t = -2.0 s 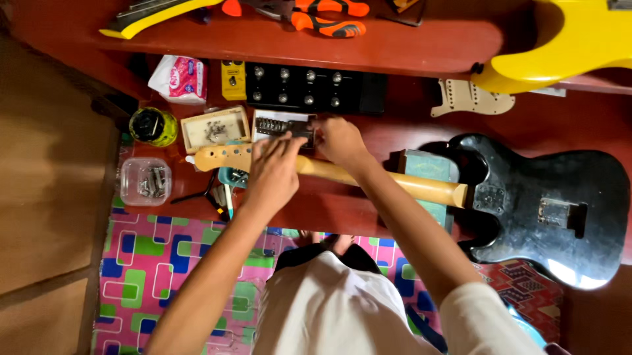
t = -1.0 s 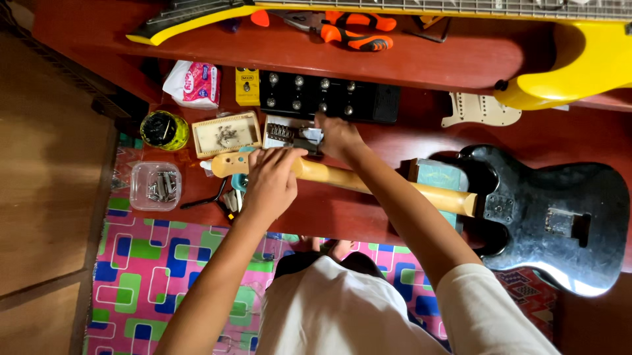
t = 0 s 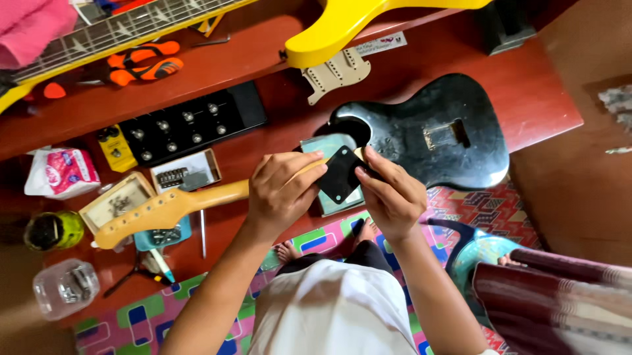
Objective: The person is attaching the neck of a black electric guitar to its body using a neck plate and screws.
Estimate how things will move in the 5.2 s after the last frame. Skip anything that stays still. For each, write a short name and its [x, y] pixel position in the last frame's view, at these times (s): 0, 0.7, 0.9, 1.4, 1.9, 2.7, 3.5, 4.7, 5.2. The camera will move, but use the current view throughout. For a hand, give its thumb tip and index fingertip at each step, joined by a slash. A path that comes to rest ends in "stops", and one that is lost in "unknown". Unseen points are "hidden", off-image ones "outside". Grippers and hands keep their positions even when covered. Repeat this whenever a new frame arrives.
silver metal neck plate: [342, 175] [377, 151] stops
left hand: [316, 171]/[330, 166] [385, 162]/[378, 135] [389, 165]/[378, 140] [388, 161]/[378, 139] [387, 164]/[377, 140] [386, 163]/[377, 139] [386, 162]/[378, 138] [201, 275]/[199, 272] [111, 301]/[105, 297]
right hand: [362, 170]/[354, 174] [395, 141]/[389, 135] [400, 140]/[394, 134] [404, 156]/[395, 134] [402, 156]/[393, 137] [402, 155]/[393, 134] [401, 156]/[393, 135] [184, 287]/[198, 276] [118, 300]/[109, 290]

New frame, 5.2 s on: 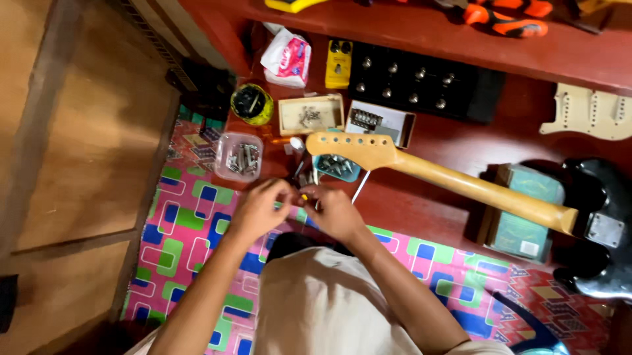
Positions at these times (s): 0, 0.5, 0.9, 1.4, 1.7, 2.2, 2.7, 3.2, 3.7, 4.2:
left hand: [289, 201]/[288, 195] [215, 150]/[216, 139] [217, 138]/[215, 127] [240, 143]/[239, 141] [229, 136]/[232, 137] [230, 154]/[230, 154] [223, 149]/[223, 149] [216, 145]/[222, 141] [232, 155]/[230, 158] [249, 163]/[246, 165]
right hand: [301, 206]/[297, 193] [249, 169]/[256, 165] [256, 170]/[263, 167] [319, 182]/[328, 170] [320, 189]/[322, 184] [244, 185]/[248, 177] [250, 180]/[256, 178] [250, 168]/[254, 167] [255, 174]/[266, 175] [253, 171]/[260, 175]

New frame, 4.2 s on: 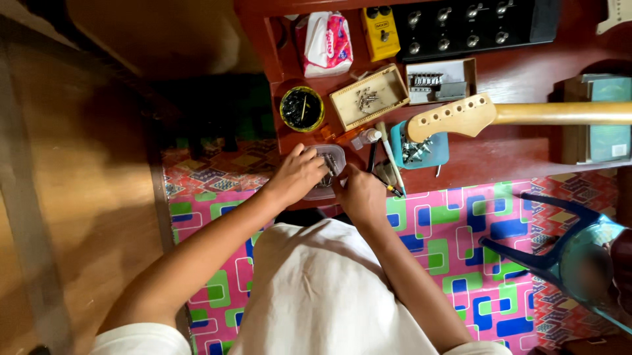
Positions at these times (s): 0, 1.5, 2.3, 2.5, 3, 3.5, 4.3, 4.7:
long metal screw: hidden hidden hidden [306, 114] [338, 167] [373, 166] outside hidden
left hand: [325, 172]/[321, 175] [273, 124]/[270, 114] [274, 147]/[276, 130] [298, 166]/[285, 150] [302, 177]/[295, 157] [326, 171]/[330, 145] outside outside
right hand: [336, 179]/[343, 180] [310, 134]/[305, 121] [305, 109]/[304, 105] [307, 119]/[311, 112] [343, 168]/[346, 161] [380, 170]/[385, 161] outside outside

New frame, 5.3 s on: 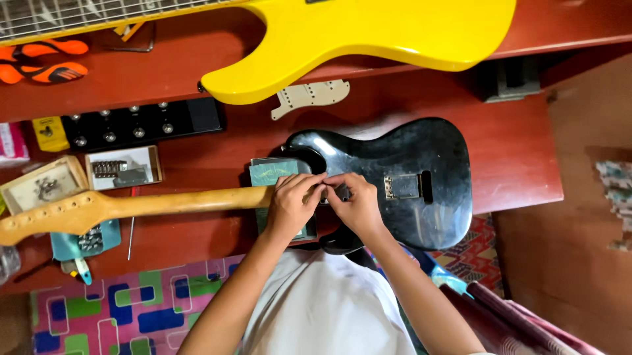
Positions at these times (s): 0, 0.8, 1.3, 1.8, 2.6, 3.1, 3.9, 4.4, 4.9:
red-handled screwdriver: [132, 223] [132, 223] [132, 223] [132, 223] [148, 243] [244, 302] [347, 188] [344, 186] [340, 185]
left hand: [323, 186]/[327, 179] [324, 187]/[327, 182] [310, 192]/[313, 179] [188, 253]/[181, 259] [145, 274]/[133, 259] [201, 294]/[205, 291] [328, 187]/[328, 184] stops
right hand: [325, 188]/[326, 183] [330, 193]/[327, 180] [326, 196]/[325, 172] [247, 262]/[256, 261] [121, 236]/[145, 231] [235, 316]/[238, 307] [345, 191]/[348, 184] [342, 188]/[345, 181] [337, 194]/[338, 174]

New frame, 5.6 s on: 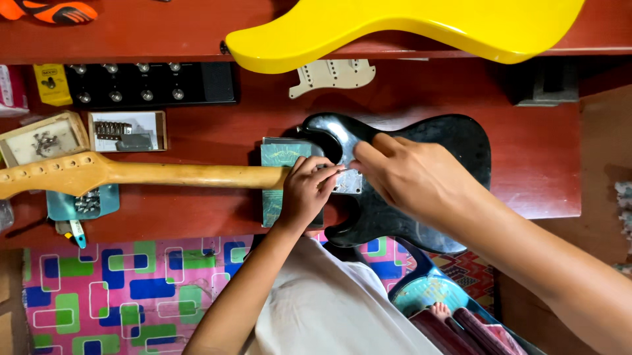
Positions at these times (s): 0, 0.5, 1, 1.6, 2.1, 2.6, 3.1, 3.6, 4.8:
red-handled screwdriver: [352, 168] [367, 172] [370, 168] [372, 167] [369, 172] [377, 175] [370, 174] [372, 177] [383, 177]
left hand: [336, 172]/[343, 167] [334, 177]/[342, 157] [374, 167]/[377, 150] [372, 166]/[374, 135] [372, 171]/[373, 153] [369, 169]/[376, 156] [372, 167]/[379, 150] [373, 167]/[378, 157] [389, 174]/[388, 162]
right hand: [356, 168]/[373, 163] [353, 169]/[377, 177] [361, 174]/[368, 164] [358, 167]/[366, 150] [357, 171]/[370, 154] [363, 169]/[370, 159] [358, 170]/[370, 153] [360, 171]/[370, 158] [369, 165]/[380, 173]

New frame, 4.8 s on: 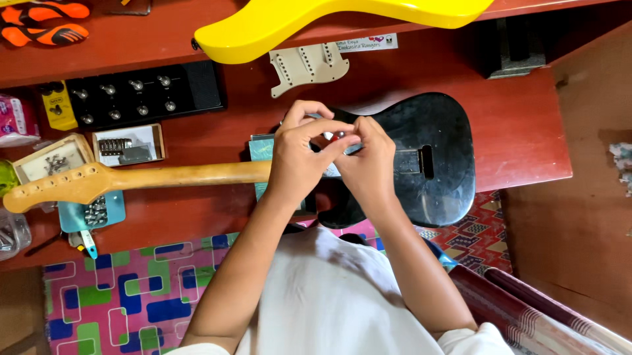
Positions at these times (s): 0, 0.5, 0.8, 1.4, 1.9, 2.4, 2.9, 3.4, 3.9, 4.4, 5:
red-handled screwdriver: [342, 136] [342, 135] [338, 125] [331, 132] [334, 137] [327, 131] [335, 131] [332, 136] [335, 150] [329, 145] [336, 141]
left hand: [353, 138]/[350, 126] [355, 139]/[356, 122] [346, 128]/[339, 112] [335, 136]/[334, 120] [341, 141]/[341, 125] [332, 133]/[336, 114] [344, 136]/[340, 110] [341, 138]/[335, 119] [343, 155]/[338, 144] [332, 153]/[333, 139] [320, 184]/[321, 148]
right hand: [339, 138]/[349, 143] [347, 137]/[352, 144] [337, 138]/[341, 128] [327, 147]/[328, 132] [335, 142]/[331, 139] [331, 142]/[325, 130] [330, 143]/[328, 126] [329, 147]/[327, 131] [331, 151]/[338, 147] [334, 146]/[340, 148] [322, 147]/[332, 147]

